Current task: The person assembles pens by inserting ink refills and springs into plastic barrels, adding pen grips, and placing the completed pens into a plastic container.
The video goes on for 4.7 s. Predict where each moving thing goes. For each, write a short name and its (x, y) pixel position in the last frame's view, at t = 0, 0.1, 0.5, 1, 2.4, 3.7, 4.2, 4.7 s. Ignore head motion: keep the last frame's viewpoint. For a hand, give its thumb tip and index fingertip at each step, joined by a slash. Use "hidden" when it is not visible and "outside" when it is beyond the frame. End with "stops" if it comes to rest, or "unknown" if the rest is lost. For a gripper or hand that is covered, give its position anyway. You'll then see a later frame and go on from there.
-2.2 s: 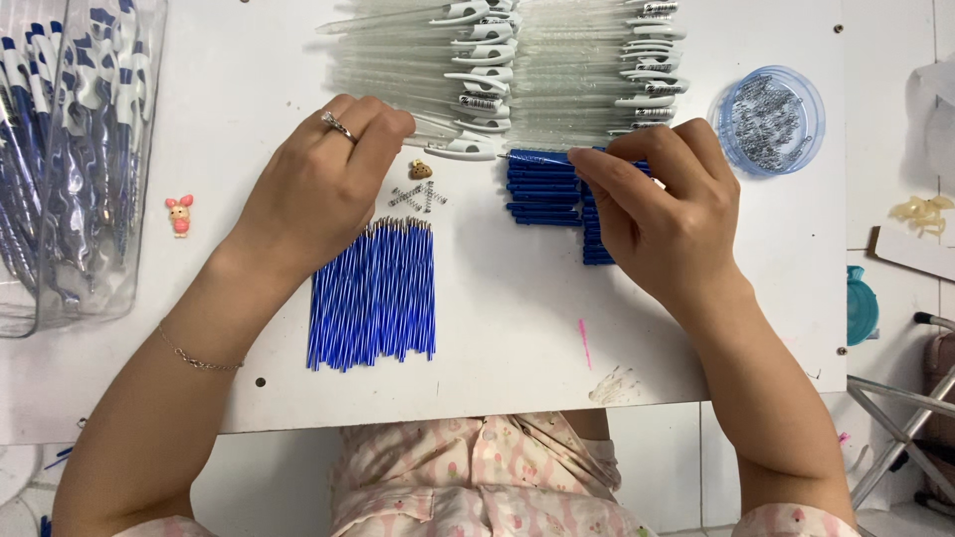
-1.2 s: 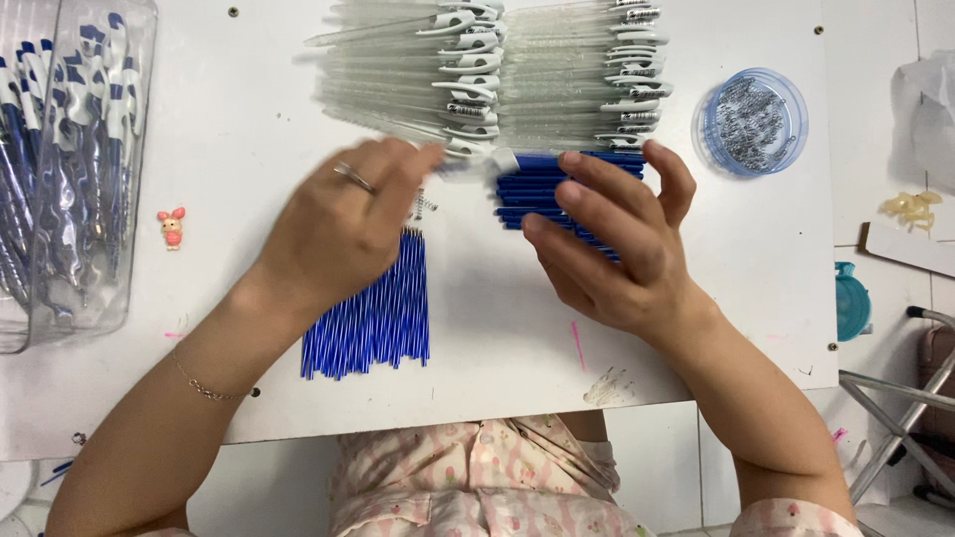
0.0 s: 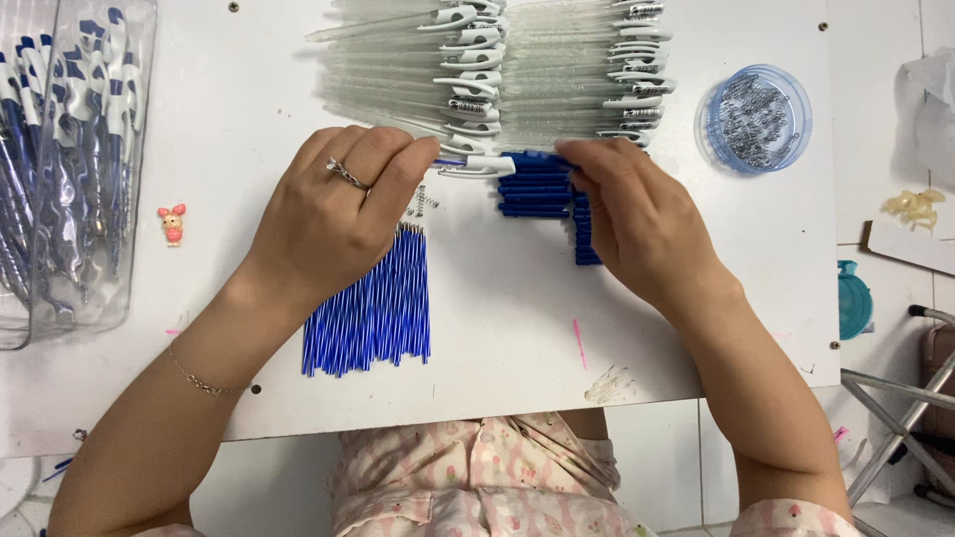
clear pen barrel with white clip: (440, 161) (443, 164) (443, 170) (459, 187) hidden hidden hidden hidden
blue striped ink refill: (445, 163) (446, 164) (449, 170) (465, 186) hidden hidden hidden hidden
dark blue pen grip tube: (537, 155) (534, 158) (541, 177) (542, 191) hidden hidden hidden hidden
left hand: (391, 146)/(428, 146) (391, 145)/(429, 148) (404, 147)/(432, 150) (431, 164)/(449, 170) unknown
right hand: (581, 178)/(564, 155) (591, 173)/(571, 153) (588, 173)/(573, 171) (578, 184)/(560, 181) (533, 202)/(534, 205) (439, 346)/(425, 341) (479, 306)/(478, 294) (478, 305)/(483, 298)

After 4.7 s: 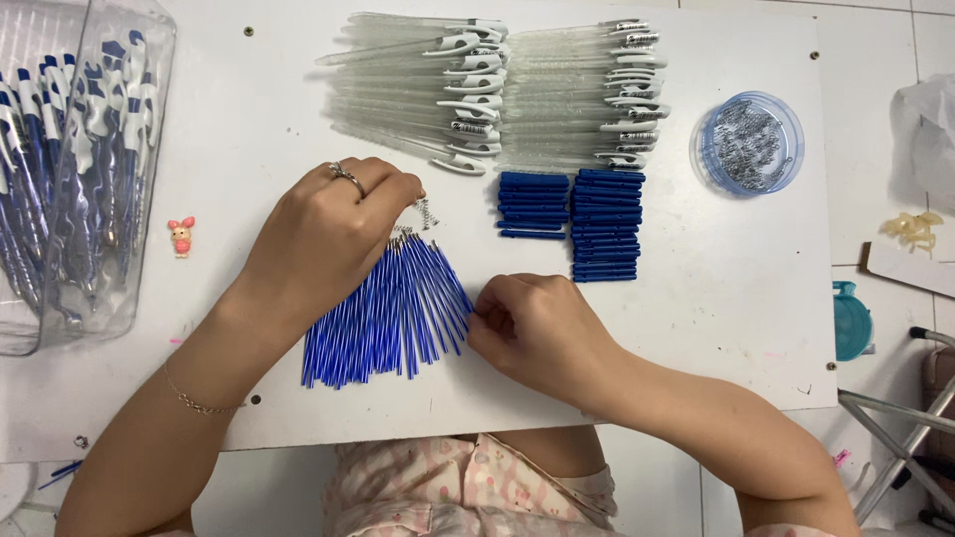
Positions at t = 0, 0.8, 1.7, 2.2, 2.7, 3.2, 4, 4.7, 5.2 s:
blue striped ink refill: (461, 292) (490, 269) (491, 274) (492, 276) (493, 280) (496, 246) (532, 187) (551, 163) (518, 182)
small metal spring: (425, 213) (430, 223) (447, 232) (449, 233) (452, 243) (461, 227) (487, 182) (501, 163) hidden
clear pen barrel with white clip: (413, 151) (413, 151) (413, 151) (413, 151) (413, 151) (413, 151) (397, 167) (419, 163) (428, 181)
left hand: (399, 191)/(412, 197) (420, 210)/(429, 198) (439, 234)/(448, 230) (438, 227)/(446, 226) (437, 236)/(449, 239) (456, 245)/(466, 188) (362, 163)/(379, 163) (373, 167)/(405, 158) (389, 177)/(414, 173)
right hand: (479, 321)/(485, 314) (512, 295)/(513, 295) (516, 305)/(521, 297) (516, 301)/(524, 298) (516, 305)/(522, 298) (507, 254)/(495, 232) (570, 179)/(545, 181) (606, 152)/(569, 156) (619, 170)/(564, 169)

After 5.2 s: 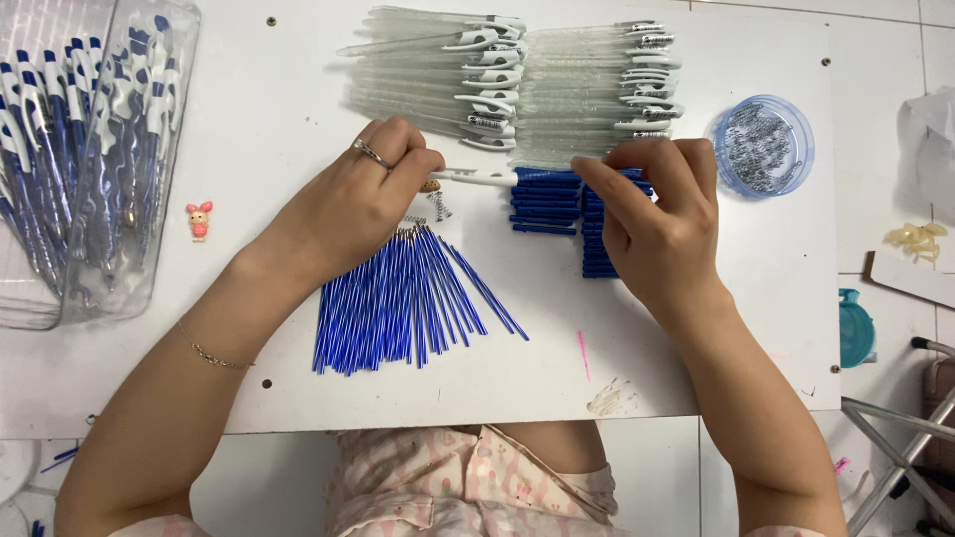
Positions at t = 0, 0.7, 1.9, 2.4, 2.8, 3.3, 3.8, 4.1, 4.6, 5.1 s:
blue striped ink refill: (531, 176) (426, 132) (457, 175) (473, 203) (480, 215) (488, 232) hidden hidden hidden hidden
clear pen barrel with white clip: (443, 173) (420, 135) (448, 174) (464, 203) (471, 213) (480, 231) (19, 57) hidden hidden hidden
dark blue pen grip tube: (543, 228) (539, 230) (536, 183) (545, 210) (543, 227) (546, 243) (21, 23) hidden hidden hidden
blue striped ink refill: hidden hidden hidden hidden hidden hidden (483, 293) (482, 280) (497, 266) (503, 210)
blue striped ink refill: hidden hidden hidden hidden hidden hidden (457, 285) (477, 276) (499, 268) (510, 273)
left hand: (403, 169)/(429, 165) (356, 167)/(424, 116) (408, 147)/(443, 157) (449, 171)/(460, 183) (444, 176)/(470, 194) (447, 185)/(482, 206) (47, 148)/(17, 85) (132, 106)/(121, 47) (405, 194)/(417, 200) (401, 187)/(416, 195)
right hand: (631, 166)/(578, 164) (540, 219)/(553, 230) (583, 194)/(571, 187) (563, 214)/(576, 209) (553, 240)/(553, 226) (530, 250)/(554, 242) (489, 284)/(504, 266) (488, 287)/(501, 285) (521, 270)/(527, 271) (529, 236)/(520, 211)

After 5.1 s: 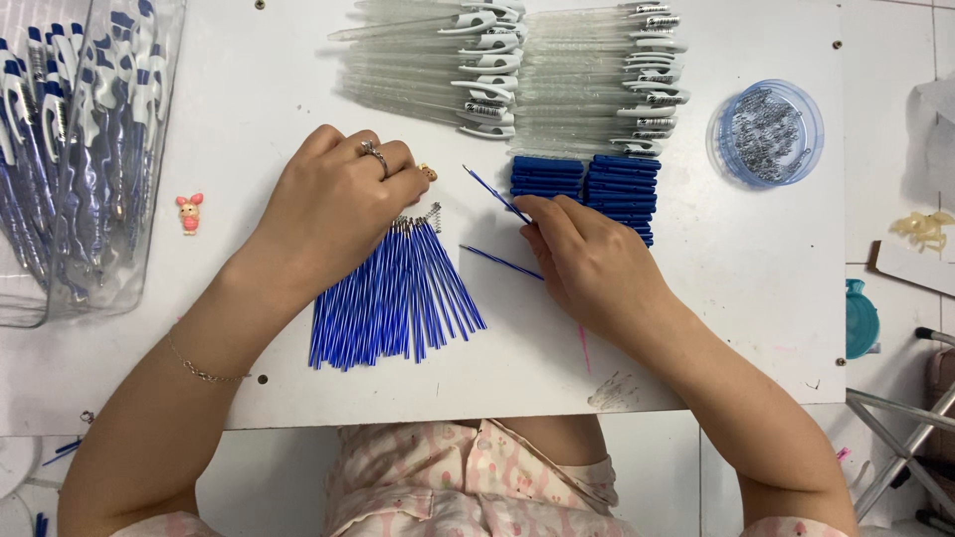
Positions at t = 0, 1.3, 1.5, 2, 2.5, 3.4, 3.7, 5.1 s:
blue striped ink refill: (504, 201) (498, 215) (497, 226) (493, 225) (513, 209) (550, 173) (560, 163) (417, 117)
small metal spring: hidden (434, 211) (436, 211) (440, 210) (474, 199) (512, 146) (517, 148) hidden
left hand: (399, 178)/(415, 185) (414, 197)/(420, 190) (419, 197)/(416, 196) (418, 194)/(414, 193) (463, 199)/(461, 184) (394, 107)/(400, 95) (364, 106)/(398, 111) (390, 110)/(397, 103)
right hand: (531, 228)/(522, 202) (530, 230)/(518, 217) (531, 232)/(517, 226) (531, 230)/(516, 225) (537, 212)/(526, 208) (573, 185)/(563, 175) (598, 170)/(574, 161) (550, 270)/(570, 277)

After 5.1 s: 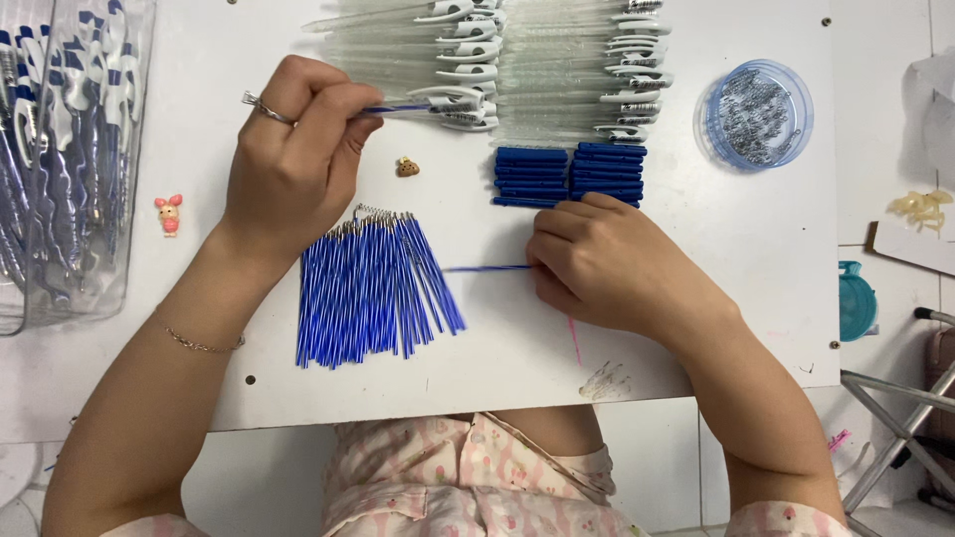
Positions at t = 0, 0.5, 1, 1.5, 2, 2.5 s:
blue striped ink refill: (391, 109) (389, 109) (389, 109) (394, 113) (406, 124) (404, 137)
blue striped ink refill: (500, 268) (497, 211) (498, 258) stops
clear pen barrel with white clip: (400, 109) (398, 109) (399, 111) (403, 114) (414, 126) (416, 140)
dark blue pen grip tube: (528, 201) (528, 201) (528, 201) (526, 232) (539, 141) (532, 154)
left hand: (364, 103)/(371, 96) (360, 101)/(367, 95) (353, 101)/(364, 99) (358, 99)/(370, 103) (361, 103)/(385, 113) (331, 108)/(374, 129)
right hand: (536, 261)/(557, 267) (567, 205)/(547, 202) (541, 223)/(542, 223) (547, 225)/(559, 230) (586, 154)/(577, 152) (588, 155)/(580, 167)

